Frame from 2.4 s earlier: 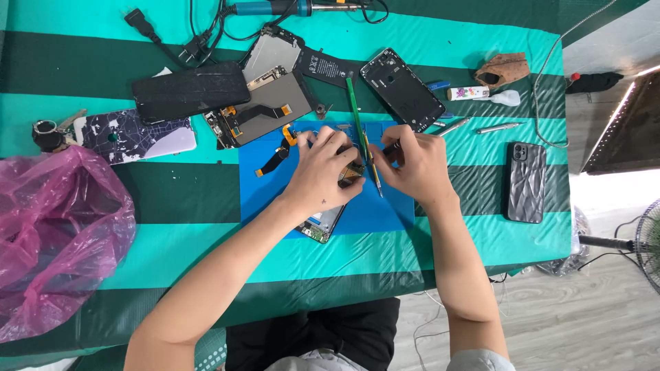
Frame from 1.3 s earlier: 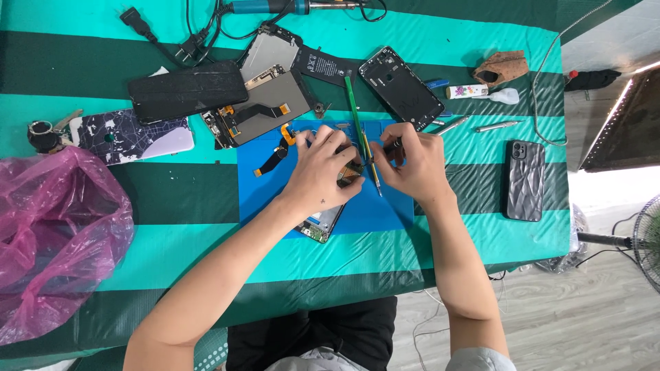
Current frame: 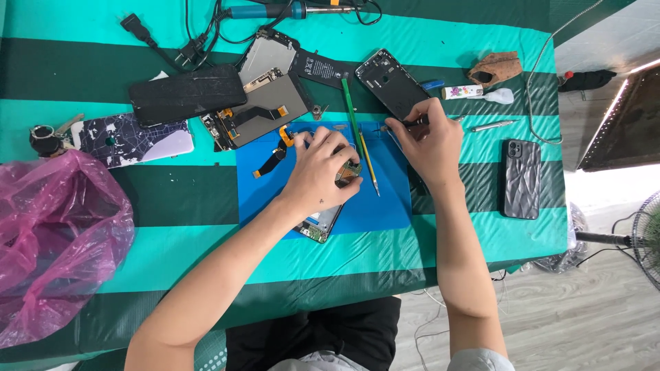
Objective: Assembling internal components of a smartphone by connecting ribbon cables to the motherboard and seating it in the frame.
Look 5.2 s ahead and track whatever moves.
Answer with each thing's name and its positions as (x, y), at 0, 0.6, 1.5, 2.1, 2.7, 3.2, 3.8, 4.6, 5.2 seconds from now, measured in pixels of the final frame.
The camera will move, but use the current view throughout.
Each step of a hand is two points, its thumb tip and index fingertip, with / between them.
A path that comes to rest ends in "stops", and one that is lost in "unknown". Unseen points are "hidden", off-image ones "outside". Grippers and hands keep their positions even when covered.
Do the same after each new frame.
open smartphone frame with motherboard: (333, 200) (333, 200) (333, 200) (332, 199) (331, 198) (327, 190) stops
black precision screwdriver: (410, 124) (408, 135) (392, 152) (403, 149) (422, 131) (397, 130) (375, 145) (373, 163) (376, 155)
left hand: (357, 178)/(353, 167) (356, 177)/(354, 167) (357, 177)/(354, 165) (360, 180)/(359, 151) (359, 186)/(354, 132) (347, 216)/(353, 166) (353, 212)/(343, 171) (355, 211)/(348, 169) (358, 217)/(350, 168)
right hand: (392, 119)/(413, 120) (392, 136)/(399, 131) (388, 154)/(375, 134) (396, 152)/(387, 125) (392, 116)/(401, 117) (387, 131)/(398, 103) (361, 151)/(373, 127) (353, 161)/(369, 151) (361, 159)/(377, 143)

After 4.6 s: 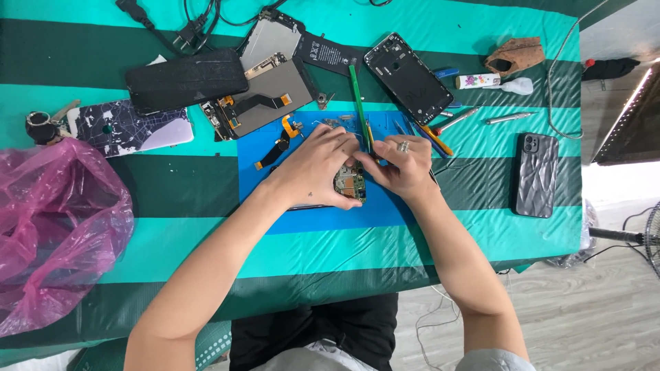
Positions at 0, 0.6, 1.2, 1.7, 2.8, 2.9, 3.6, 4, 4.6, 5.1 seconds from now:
black precision screwdriver: (381, 157) (384, 149) (380, 157) (382, 156) (370, 144) (369, 145) (373, 151) stops
right hand: (359, 154)/(376, 145) (368, 153)/(385, 136) (359, 153)/(360, 144) (363, 152)/(363, 144) (365, 134)/(366, 139) (362, 131)/(363, 132) (368, 150)/(345, 125) (371, 146)/(354, 126) (373, 150)/(352, 129) (371, 145)/(353, 123)

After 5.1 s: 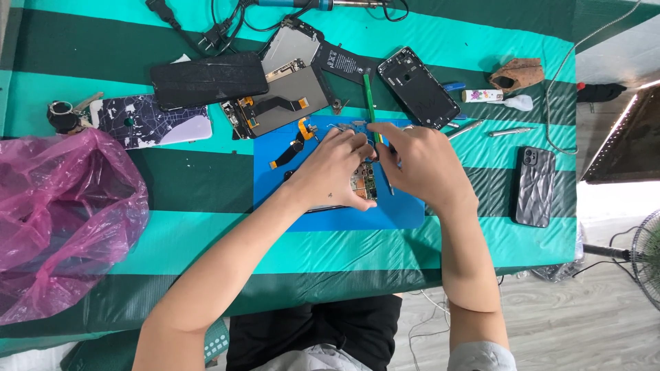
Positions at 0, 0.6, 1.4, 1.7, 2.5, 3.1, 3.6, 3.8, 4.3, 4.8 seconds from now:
black precision screwdriver: (390, 154) (385, 157) (385, 143) (399, 162) (372, 145) (384, 154) (394, 161) (398, 164) (403, 169) (397, 174)
left hand: (374, 207)/(370, 161) (374, 203)/(362, 167) (373, 203)/(365, 164) (374, 204)/(369, 163) (379, 203)/(372, 163) (378, 206)/(370, 164) (385, 204)/(370, 162) (377, 203)/(374, 157) (359, 210)/(368, 161) (355, 201)/(360, 156)
right hand: (386, 149)/(370, 127) (369, 146)/(362, 122) (389, 140)/(363, 109) (391, 164)/(382, 142) (375, 155)/(367, 130) (367, 155)/(367, 131) (370, 153)/(371, 128) (388, 169)/(392, 152) (399, 173)/(389, 170) (384, 180)/(382, 176)

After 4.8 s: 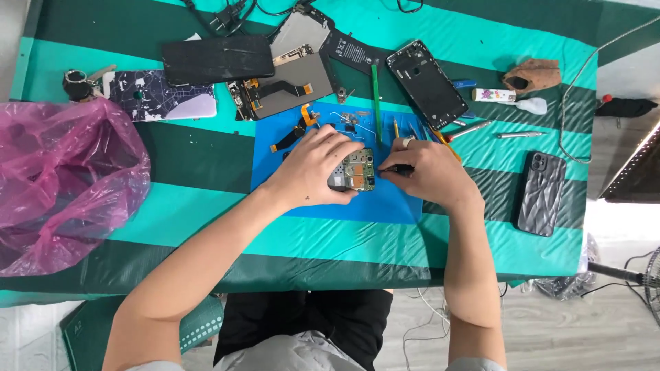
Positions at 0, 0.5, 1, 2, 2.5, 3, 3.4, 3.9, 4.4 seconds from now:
black precision screwdriver: (398, 169) (397, 170) (394, 180) (394, 182) (394, 181) (394, 180) (396, 178) (402, 174) (416, 156)
left hand: (353, 192)/(361, 148) (356, 193)/(361, 148) (359, 191)/(363, 149) (358, 191)/(361, 149) (357, 192)/(363, 147) (357, 191)/(367, 146) (356, 190)/(366, 140) (356, 175)/(359, 154) (355, 167)/(352, 168)
right hand: (384, 174)/(382, 170) (383, 174)/(381, 171) (379, 188)/(384, 178) (378, 191)/(371, 176) (375, 189)/(372, 178) (372, 188)/(381, 184) (375, 187)/(380, 182) (382, 185)/(381, 177) (398, 161)/(397, 154)

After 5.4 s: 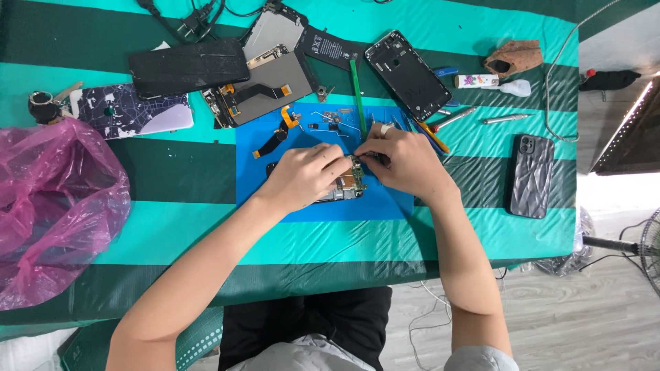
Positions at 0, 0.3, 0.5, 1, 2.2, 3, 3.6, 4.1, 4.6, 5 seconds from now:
black precision screwdriver: (377, 158) (378, 152) (379, 154) (376, 157) (392, 137) (393, 119) (374, 128) (371, 129) stops
left hand: (347, 167)/(342, 168) (356, 176)/(347, 175) (356, 178)/(345, 175) (357, 176)/(346, 172) (343, 170)/(346, 172) (338, 173)/(339, 174) (331, 171)/(337, 177) stops
right hand: (363, 159)/(359, 153) (364, 154)/(361, 148) (363, 155)/(360, 151) (361, 156)/(357, 154) (372, 134)/(370, 125) (388, 123)/(408, 84) (363, 137)/(385, 91) (357, 141)/(376, 94) (358, 140)/(376, 97) (360, 142)/(375, 100)

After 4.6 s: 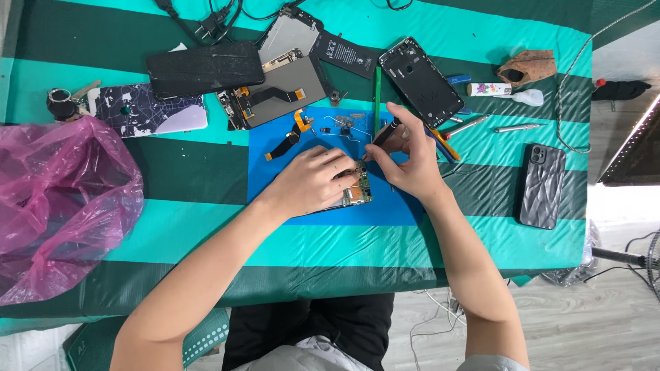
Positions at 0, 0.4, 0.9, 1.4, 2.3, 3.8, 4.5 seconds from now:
black precision screwdriver: (384, 137) (383, 138) (394, 165) (388, 154) (379, 150) (407, 145) (401, 152)
left hand: (344, 177)/(348, 182) (344, 177)/(348, 183) (345, 177)/(350, 182) (346, 177)/(351, 181) (347, 177)/(353, 178) (355, 182)/(357, 178) (358, 189)/(357, 184)
right hand: (371, 146)/(391, 104) (373, 148)/(390, 107) (368, 157)/(368, 142) (371, 150)/(376, 135) (372, 158)/(377, 138) (378, 154)/(369, 142) (367, 161)/(363, 154)

